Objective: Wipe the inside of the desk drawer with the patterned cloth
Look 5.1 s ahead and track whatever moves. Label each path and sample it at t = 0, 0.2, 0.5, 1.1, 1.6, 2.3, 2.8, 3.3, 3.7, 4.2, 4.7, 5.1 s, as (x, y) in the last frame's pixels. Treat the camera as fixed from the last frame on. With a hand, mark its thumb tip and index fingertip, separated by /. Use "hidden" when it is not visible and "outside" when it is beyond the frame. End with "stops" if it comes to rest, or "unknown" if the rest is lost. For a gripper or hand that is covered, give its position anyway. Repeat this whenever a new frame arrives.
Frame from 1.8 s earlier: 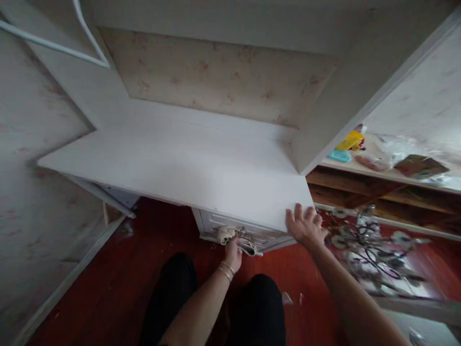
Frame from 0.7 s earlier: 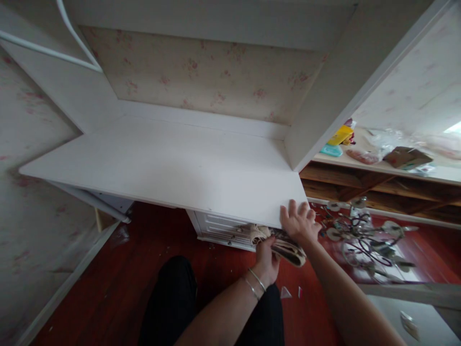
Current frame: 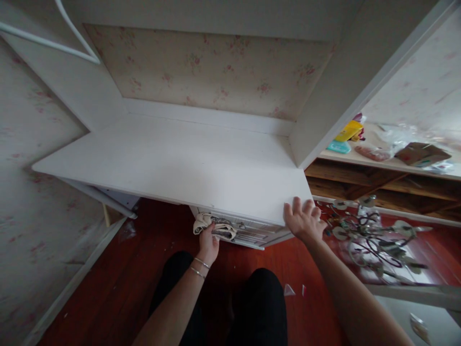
cream cloth with gray pattern: (215, 229) (221, 225) (265, 238) (245, 236) (226, 229) (246, 237) (207, 244) (168, 203) (198, 180) (199, 163) (210, 171) (211, 168)
left hand: (216, 222)/(214, 219) (219, 221)/(217, 215) (262, 232)/(261, 226) (246, 230)/(244, 231) (226, 224)/(224, 218) (249, 233)/(247, 233) (202, 248)/(204, 238) (145, 199)/(156, 196) (209, 185)/(219, 177) (195, 175)/(208, 164) (206, 179)/(219, 174) (205, 181)/(220, 171)

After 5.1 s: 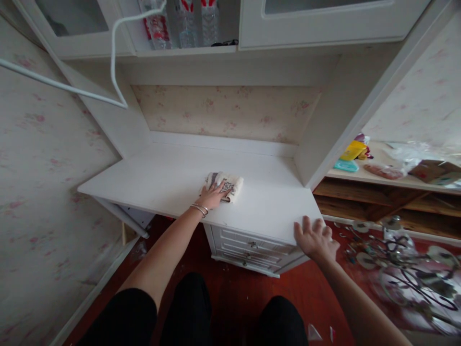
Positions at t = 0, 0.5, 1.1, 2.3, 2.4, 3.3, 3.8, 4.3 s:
left hand: (219, 199)/(232, 190) (210, 203)/(210, 194) (209, 203)/(204, 195) stops

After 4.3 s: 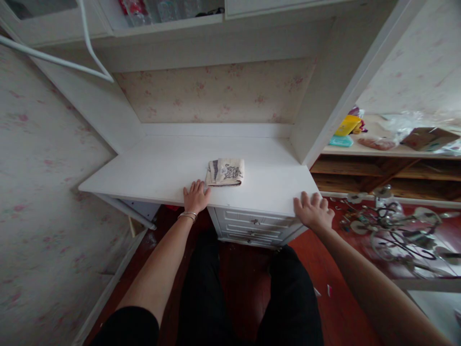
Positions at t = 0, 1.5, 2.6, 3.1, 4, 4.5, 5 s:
cream cloth with gray pattern: (225, 172) (225, 172) (225, 172) (225, 172) (221, 196) (231, 236) (249, 284)
wooden drawer with white front: (256, 220) (257, 219) (263, 251) (262, 283) (253, 304) stops
right hand: (297, 199)/(303, 194) (296, 198)/(303, 193) (295, 198)/(302, 195) (264, 185)/(265, 184) (227, 218)/(220, 215) (237, 278)/(228, 276) (278, 239)/(249, 251)

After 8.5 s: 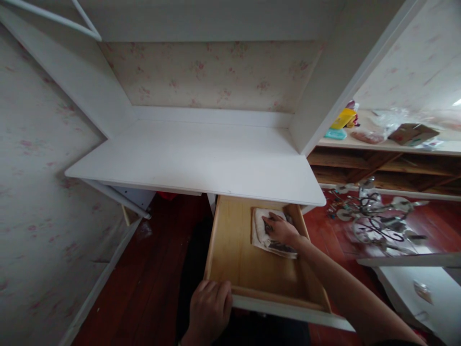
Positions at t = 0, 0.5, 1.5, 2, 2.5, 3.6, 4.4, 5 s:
cream cloth with gray pattern: (272, 232) (274, 264) (236, 220) (271, 223) hidden (237, 219) (235, 239) (234, 257)
right hand: (270, 231)/(264, 218) (272, 276)/(259, 248) (230, 219)/(225, 207) (275, 225)/(265, 212) unknown

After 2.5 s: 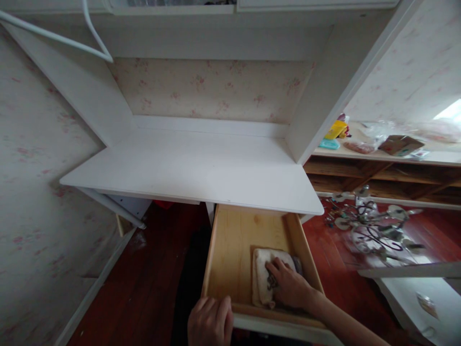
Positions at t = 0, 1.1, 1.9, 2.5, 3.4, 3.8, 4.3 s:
cream cloth with gray pattern: hidden (236, 229) (235, 251) (233, 270) (261, 255) (272, 249) (268, 274)

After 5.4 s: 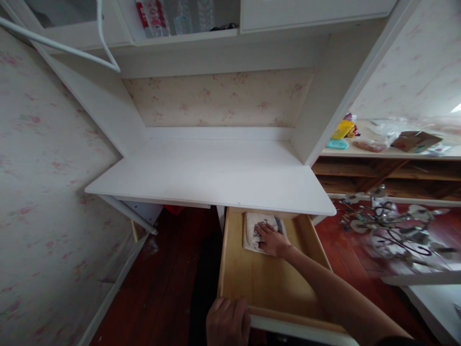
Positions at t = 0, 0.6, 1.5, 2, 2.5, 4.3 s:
cream cloth with gray pattern: (264, 234) (286, 253) (248, 269) (250, 233) hidden (262, 233)
right hand: (262, 246)/(256, 228) (292, 270)/(281, 247) (243, 288)/(236, 263) (249, 245)/(245, 228) unknown

